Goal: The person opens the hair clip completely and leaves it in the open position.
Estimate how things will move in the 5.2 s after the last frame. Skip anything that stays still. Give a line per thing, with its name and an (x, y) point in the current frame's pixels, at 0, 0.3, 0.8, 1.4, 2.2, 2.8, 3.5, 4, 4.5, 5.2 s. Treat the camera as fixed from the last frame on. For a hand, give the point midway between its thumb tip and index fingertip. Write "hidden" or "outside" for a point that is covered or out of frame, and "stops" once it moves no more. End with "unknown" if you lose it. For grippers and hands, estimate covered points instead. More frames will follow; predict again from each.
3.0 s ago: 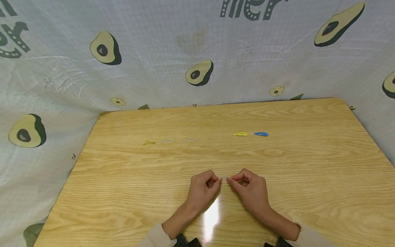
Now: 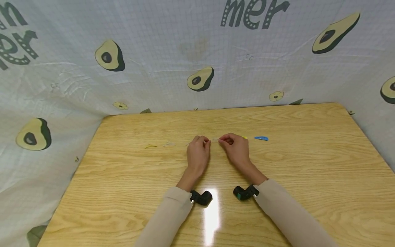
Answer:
yellow snap hair clip: (245, 138) (245, 138) (245, 138) (245, 138) (245, 138) (245, 138) (241, 141) (240, 143) (242, 147) (237, 154)
left hand: (207, 142) (206, 142) (205, 141) (204, 141) (217, 141) (232, 141) (235, 141) (234, 140) (234, 143) (230, 151)
right hand: (217, 140) (216, 139) (216, 139) (216, 139) (227, 139) (242, 140) (243, 141) (243, 143) (244, 147) (241, 155)

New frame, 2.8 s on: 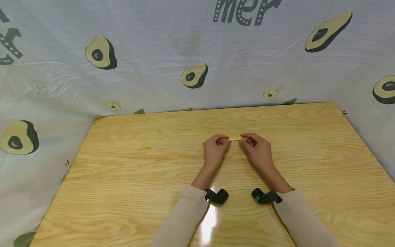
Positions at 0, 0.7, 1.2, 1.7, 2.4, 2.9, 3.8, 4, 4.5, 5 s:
yellow snap hair clip: (235, 139) (235, 139) (235, 140) (236, 144) (232, 151) (223, 159) (213, 179) stops
left hand: (227, 139) (229, 140) (228, 138) (229, 141) (225, 149) (215, 158) (205, 179) stops
right hand: (237, 138) (238, 139) (238, 142) (239, 145) (235, 153) (226, 159) (215, 179) stops

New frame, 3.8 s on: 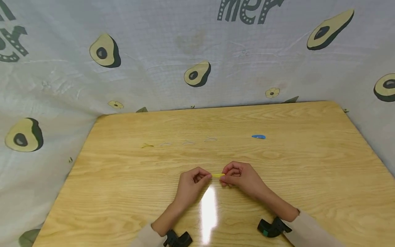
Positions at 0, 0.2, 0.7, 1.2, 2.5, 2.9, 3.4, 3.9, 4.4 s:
yellow snap hair clip: (217, 175) (217, 175) (216, 175) (217, 175) (215, 176) (216, 175) (216, 173) (219, 168) (226, 159)
left hand: (208, 176) (208, 177) (208, 177) (207, 179) (207, 180) (208, 178) (208, 177) (212, 170) (218, 161)
right hand: (219, 176) (219, 176) (218, 176) (218, 178) (218, 179) (218, 178) (219, 177) (224, 171) (230, 160)

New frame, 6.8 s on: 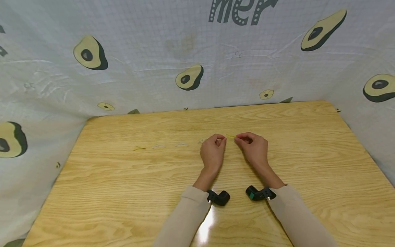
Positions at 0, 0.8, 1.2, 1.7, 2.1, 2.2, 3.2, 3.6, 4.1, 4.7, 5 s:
left hand: (223, 139) (222, 139) (222, 139) (222, 140) (222, 140) (222, 140) (222, 141) (222, 141) (235, 141) (250, 142) (251, 141)
right hand: (233, 137) (232, 137) (232, 138) (232, 139) (233, 140) (233, 140) (232, 140) (233, 140) (245, 139) (262, 140) (261, 140)

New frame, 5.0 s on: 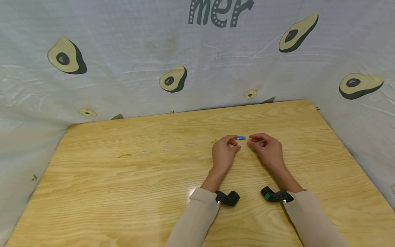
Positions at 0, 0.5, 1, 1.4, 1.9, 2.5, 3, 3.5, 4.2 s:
blue snap hair clip: (241, 138) (241, 138) (240, 136) (241, 137) (241, 136) (240, 139) (240, 141) (240, 142) (228, 144)
left hand: (236, 141) (235, 139) (235, 138) (236, 138) (236, 139) (234, 138) (235, 140) (235, 141) (223, 143)
right hand: (246, 139) (244, 138) (242, 137) (242, 137) (241, 137) (242, 140) (243, 142) (242, 142) (230, 145)

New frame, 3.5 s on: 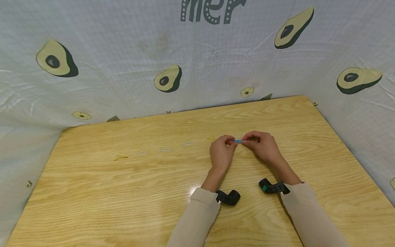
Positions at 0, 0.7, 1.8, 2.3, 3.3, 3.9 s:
blue snap hair clip: (238, 141) (226, 144) (201, 166) (195, 174) (194, 175) (195, 180)
left hand: (233, 141) (220, 143) (194, 165) (188, 174) (186, 177) (186, 184)
right hand: (240, 141) (228, 145) (203, 166) (197, 174) (196, 175) (196, 181)

